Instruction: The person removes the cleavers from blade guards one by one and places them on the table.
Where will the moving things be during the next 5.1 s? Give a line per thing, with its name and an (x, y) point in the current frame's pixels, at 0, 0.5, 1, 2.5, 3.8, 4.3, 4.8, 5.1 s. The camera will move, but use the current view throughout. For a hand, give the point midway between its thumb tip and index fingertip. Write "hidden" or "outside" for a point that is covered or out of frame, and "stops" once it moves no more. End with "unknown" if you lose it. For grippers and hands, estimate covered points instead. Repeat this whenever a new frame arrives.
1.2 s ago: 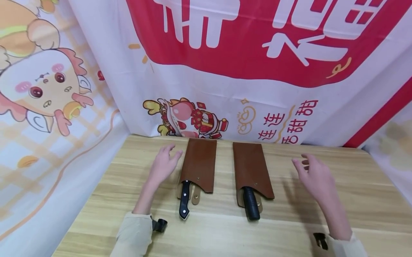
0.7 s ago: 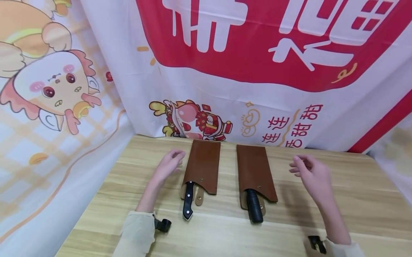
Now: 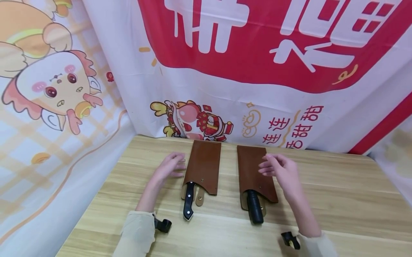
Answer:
left hand: (181, 155) (182, 156) (182, 157) (184, 158) (189, 162) (192, 165) (193, 168) (191, 165)
right hand: (261, 155) (241, 157) (226, 161) (197, 185) (198, 191) (196, 192) stops

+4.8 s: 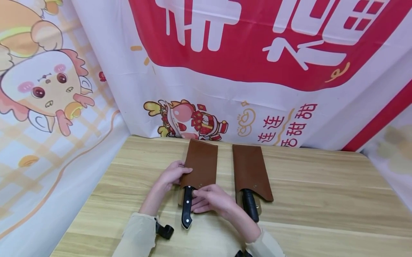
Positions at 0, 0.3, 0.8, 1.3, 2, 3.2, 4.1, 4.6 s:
brown leather blade guard: (200, 165) (198, 163) (198, 157) (197, 155) (196, 154) (190, 150) (189, 151) (187, 150)
silver cleaver with riveted black handle: (188, 192) (188, 189) (188, 183) (189, 182) stops
left hand: (188, 168) (186, 165) (184, 159) (185, 156) (184, 155) (178, 152) (175, 151) (174, 151)
right hand: (189, 194) (188, 194) (187, 195) (187, 195) (187, 195) (185, 199) (192, 198) (196, 199)

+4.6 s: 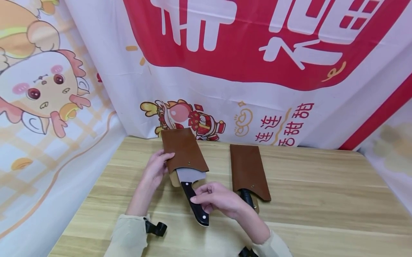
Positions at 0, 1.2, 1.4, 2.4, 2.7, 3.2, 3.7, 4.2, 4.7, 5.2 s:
brown leather blade guard: (183, 151) (177, 150) (176, 150) (168, 148) (162, 145) (151, 142) (157, 144) (169, 147) (177, 149) (182, 155)
silver cleaver with riveted black handle: (187, 181) (191, 184) (193, 184) (211, 182) (215, 180) (220, 176) (239, 146) (240, 142) (234, 144) (231, 145)
left hand: (171, 151) (165, 150) (165, 150) (161, 152) (157, 150) (148, 147) (150, 147) (159, 146) (161, 146) (167, 152)
right hand: (192, 200) (199, 207) (203, 207) (233, 204) (237, 204) (243, 201) (244, 179) (237, 173) (229, 174) (225, 174)

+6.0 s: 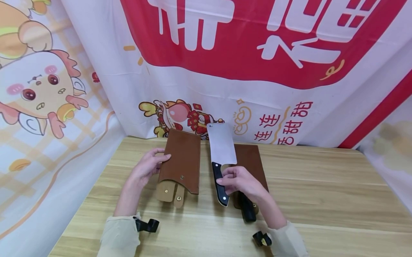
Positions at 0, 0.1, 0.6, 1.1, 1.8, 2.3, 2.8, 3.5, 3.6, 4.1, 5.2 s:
silver cleaver with riveted black handle: (221, 154) (221, 155) (217, 160) (215, 164) (214, 168) (212, 171) (212, 173) (215, 171) stops
left hand: (168, 154) (168, 154) (167, 156) (167, 156) (166, 158) (166, 159) (164, 161) (163, 163) (162, 163) (163, 158) (205, 147)
right hand: (215, 179) (214, 180) (209, 183) (206, 187) (210, 191) (207, 195) (202, 195) (201, 194) (200, 194) (209, 185) (252, 176)

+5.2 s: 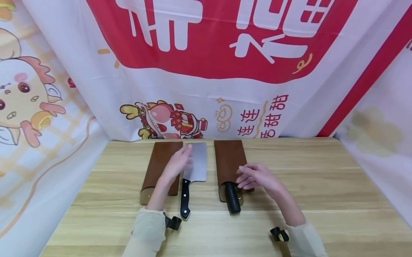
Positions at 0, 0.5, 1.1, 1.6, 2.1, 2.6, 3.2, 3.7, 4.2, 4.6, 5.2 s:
left hand: (188, 145) (208, 149) (215, 152) (214, 153) (213, 154) (215, 157) (216, 160) (218, 161) stops
right hand: (234, 170) (241, 172) (240, 175) (237, 178) (235, 180) (233, 182) (231, 189) (229, 194) (229, 197) (230, 195) (230, 192)

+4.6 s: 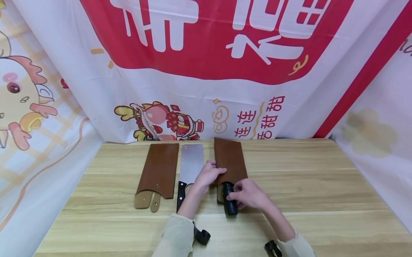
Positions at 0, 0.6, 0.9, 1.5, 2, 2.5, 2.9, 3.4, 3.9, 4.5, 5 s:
brown leather blade guard: (230, 161) (229, 160) (225, 154) (224, 145) (226, 145) (221, 142) (217, 141) (215, 140) (216, 143) (212, 141) (205, 140)
black cleaver with round black handle: (227, 188) (227, 186) (225, 181) (223, 174) (224, 173) (220, 175) (219, 176) (219, 175) (220, 176) (217, 178) (216, 180)
left hand: (219, 166) (217, 165) (213, 158) (211, 150) (211, 149) (208, 148) (203, 147) (203, 146) (202, 146) (197, 144) (191, 143)
right hand: (227, 197) (227, 194) (225, 188) (222, 185) (221, 186) (217, 193) (215, 200) (212, 194) (211, 195) (210, 201) (210, 208)

